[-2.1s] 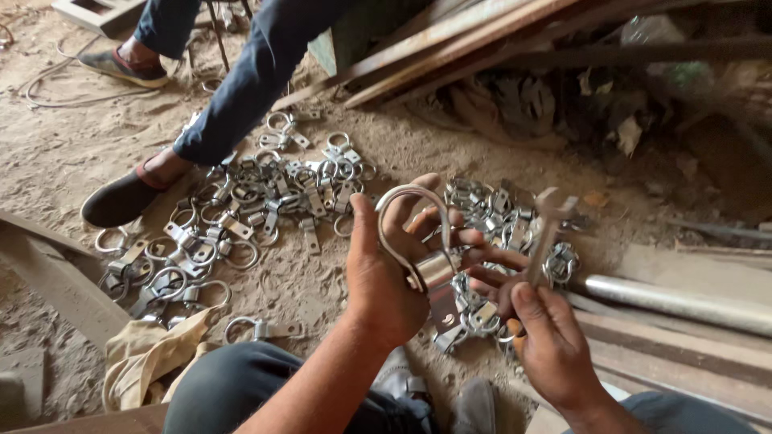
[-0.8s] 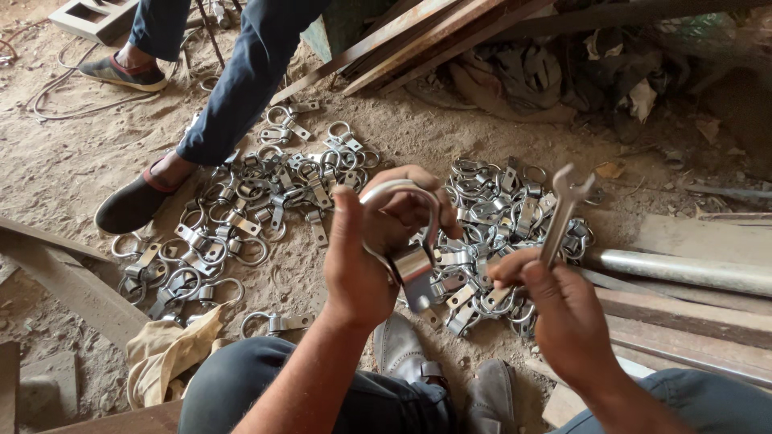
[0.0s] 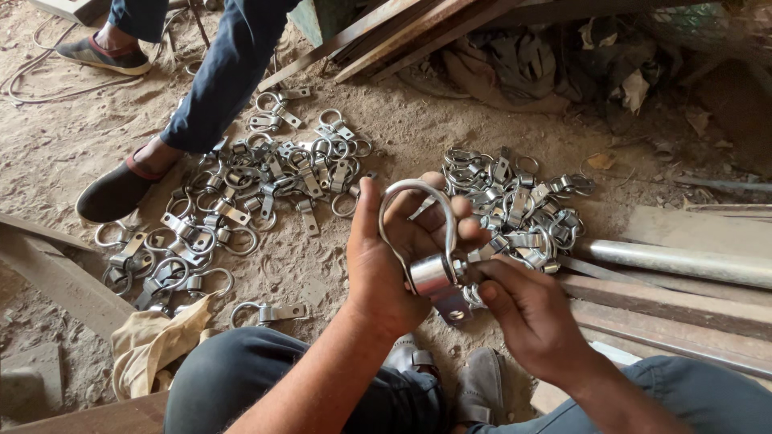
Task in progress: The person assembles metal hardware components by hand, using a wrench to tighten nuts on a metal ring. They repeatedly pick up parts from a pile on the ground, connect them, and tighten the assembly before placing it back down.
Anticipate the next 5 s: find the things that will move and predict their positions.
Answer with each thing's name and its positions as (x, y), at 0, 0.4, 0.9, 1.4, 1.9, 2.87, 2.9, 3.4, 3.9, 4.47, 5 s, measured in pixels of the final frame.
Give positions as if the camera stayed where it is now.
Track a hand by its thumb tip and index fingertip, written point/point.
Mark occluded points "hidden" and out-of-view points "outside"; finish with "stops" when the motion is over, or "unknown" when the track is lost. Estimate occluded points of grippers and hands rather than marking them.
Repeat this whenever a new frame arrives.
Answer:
steel ring shackle with flat bracket: (425, 251) (422, 242) (418, 237) (428, 231) (413, 237) (421, 265) (420, 265) (409, 257) (408, 265) (412, 264) (424, 273)
open-ended steel wrench: (485, 275) (474, 274) (465, 275) (463, 277) (483, 279) (504, 268) (505, 268) (523, 255) (540, 284) (473, 275) (473, 283)
left hand: (362, 180)/(438, 182) (428, 207)/(437, 179) (432, 208)/(445, 181) (452, 220)/(471, 203) (344, 173)/(429, 171) (382, 218)/(445, 194) (374, 215)/(442, 193) (340, 184)/(431, 182) (350, 177)/(435, 190) (333, 178)/(426, 179) (349, 178)/(427, 179)
right hand: (480, 283)/(465, 273) (477, 281)/(465, 273) (470, 283)/(446, 278) (472, 286)/(443, 267) (455, 302)/(450, 267) (489, 291)/(456, 285) (489, 290)/(454, 285) (545, 265)/(524, 251) (520, 296)/(513, 273) (491, 291)/(471, 278) (481, 300)/(460, 284)

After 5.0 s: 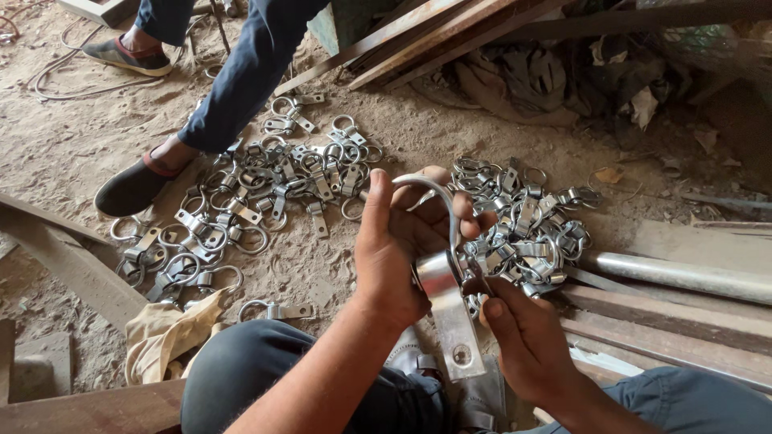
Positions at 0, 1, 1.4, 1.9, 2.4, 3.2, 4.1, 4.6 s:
steel ring shackle with flat bracket: (438, 268) (445, 271) (457, 286) (431, 245) (421, 240) (444, 244) (422, 240) (437, 243)
open-ended steel wrench: (482, 282) (486, 287) (500, 291) (501, 269) (476, 305) (542, 242) (519, 259) (521, 255)
left hand: (369, 173)/(445, 177) (377, 177)/(442, 180) (393, 183)/(457, 191) (374, 176)/(451, 181) (357, 179)/(434, 181) (387, 203)/(481, 210) (351, 176)/(448, 186) (379, 192)/(471, 212)
right hand: (490, 298)/(469, 283) (500, 298)/(477, 295) (512, 299)/(489, 286) (515, 281)/(492, 277) (486, 328)/(488, 326) (553, 258)/(531, 295) (532, 275)/(496, 311) (538, 271)/(517, 309)

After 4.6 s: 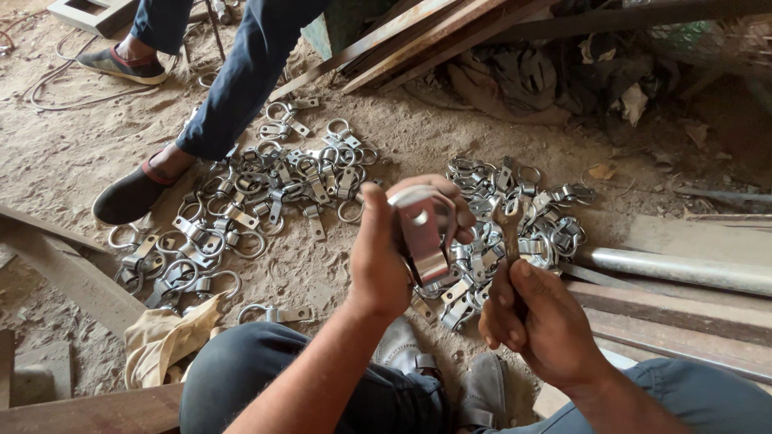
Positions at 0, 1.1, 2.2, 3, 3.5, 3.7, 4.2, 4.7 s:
steel ring shackle with flat bracket: (425, 235) (432, 244) (448, 247) (445, 249) (420, 233) (416, 227) (414, 232) (442, 269)
open-ended steel wrench: (510, 247) (495, 269) (516, 246) (516, 245) (501, 255) (680, 307) (460, 272) (507, 228)
left hand: (366, 187)/(457, 204) (377, 194)/(462, 208) (422, 249)/(485, 225) (425, 248)/(483, 225) (377, 196)/(448, 187) (363, 185)/(441, 181) (350, 180)/(438, 180) (363, 184)/(467, 199)
right hand: (527, 262)/(508, 300) (518, 273)/(467, 273) (539, 256)/(506, 289) (538, 256)/(505, 287) (511, 284)/(487, 292) (653, 349)/(627, 351) (483, 311)/(482, 300) (509, 257)/(470, 267)

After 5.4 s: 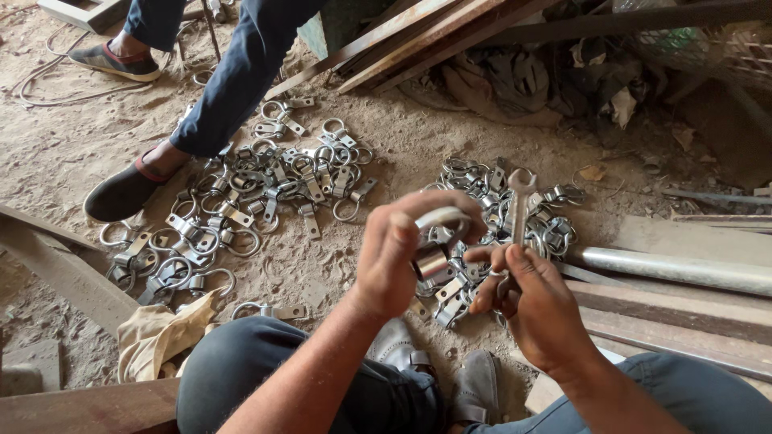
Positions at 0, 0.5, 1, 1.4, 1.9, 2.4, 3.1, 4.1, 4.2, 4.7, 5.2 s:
steel ring shackle with flat bracket: (437, 244) (400, 222) (397, 224) (396, 231) (428, 252) (440, 244) (441, 241) (427, 234) (416, 241) (413, 223) (430, 250)
open-ended steel wrench: (517, 224) (689, 296) (466, 277) (447, 279) (488, 228) (526, 219) (512, 224) (514, 226) (519, 251) (554, 326) (492, 227)
left hand: (401, 219)/(473, 211) (331, 172)/(416, 171) (320, 181)/(407, 173) (323, 182)/(410, 175) (355, 179)/(447, 185) (394, 204)/(472, 204) (391, 198)/(474, 205) (392, 203)/(460, 199) (351, 172)/(434, 179) (351, 168)/(429, 176) (364, 182)/(438, 188)
right hand: (516, 248)/(495, 268) (622, 304)/(569, 309) (474, 298)/(467, 298) (466, 306)/(466, 302) (493, 271)/(466, 264) (523, 249)/(500, 264) (520, 249)/(502, 276) (517, 257)/(493, 284) (509, 282)/(486, 295) (518, 312)/(505, 303) (486, 257)/(458, 276)

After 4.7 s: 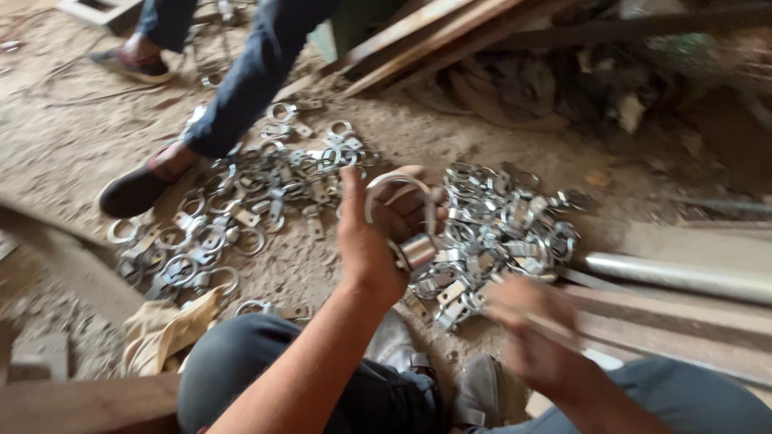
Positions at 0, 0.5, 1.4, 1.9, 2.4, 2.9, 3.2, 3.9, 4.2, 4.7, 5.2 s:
steel ring shackle with flat bracket: (405, 224) (424, 251) (401, 219) (415, 238) (413, 232) (412, 232) (416, 231) (406, 233) (423, 240) (420, 242) (397, 247)
open-ended steel wrench: (545, 325) (486, 228) (570, 270) (495, 235) (512, 220) (465, 246) (528, 215) (568, 300) (658, 303) (634, 326) (615, 343)
left hand: (343, 171)/(420, 177) (357, 185)/(431, 189) (350, 172)/(418, 178) (352, 178)/(428, 181) (363, 185)/(425, 187) (358, 178)/(427, 184) (363, 183)/(433, 190) (356, 196)/(394, 199) (366, 206)/(409, 211) (361, 205)/(413, 204) (339, 194)/(364, 203)
right hand: (508, 312)/(497, 303) (480, 257)/(453, 277) (543, 273)/(518, 285) (478, 262)/(458, 243) (504, 245)/(484, 270) (468, 265)/(438, 279) (522, 238)/(505, 267) (512, 292)/(495, 299) (595, 308)/(555, 306) (484, 294)/(483, 313) (542, 314)/(508, 324)

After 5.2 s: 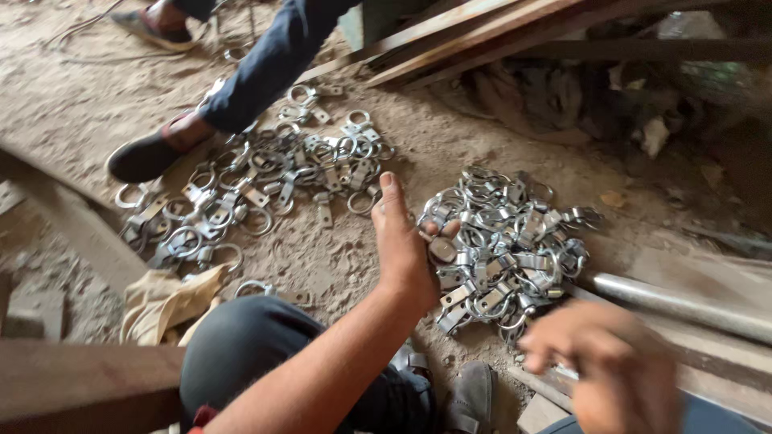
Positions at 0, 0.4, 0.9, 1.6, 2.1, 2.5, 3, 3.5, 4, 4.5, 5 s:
steel ring shackle with flat bracket: (432, 241) (420, 228) (472, 229) (500, 265) (478, 252) (484, 249) (477, 254) (492, 259) hidden hidden hidden
open-ended steel wrench: (651, 371) (632, 381) (585, 245) (624, 246) (604, 249) (564, 241) (596, 234) (708, 232) (701, 236) (683, 235) (684, 248)
left hand: (383, 178)/(401, 191) (376, 171)/(395, 179) (505, 220)/(494, 166) (495, 241)/(504, 150) (470, 211)/(482, 145) (452, 178)/(460, 145) (464, 218)/(476, 210) (481, 229)/(476, 235) outside/(619, 396) unknown
right hand: (581, 331)/(540, 335) (509, 319)/(507, 329) (557, 274)/(521, 288) (591, 279)/(556, 284) (566, 280)/(528, 282) (567, 255)/(549, 287) (580, 252)/(535, 244) (700, 235)/(660, 232) (700, 231)/(665, 229) (685, 231)/(648, 231) (685, 241)/(651, 242)

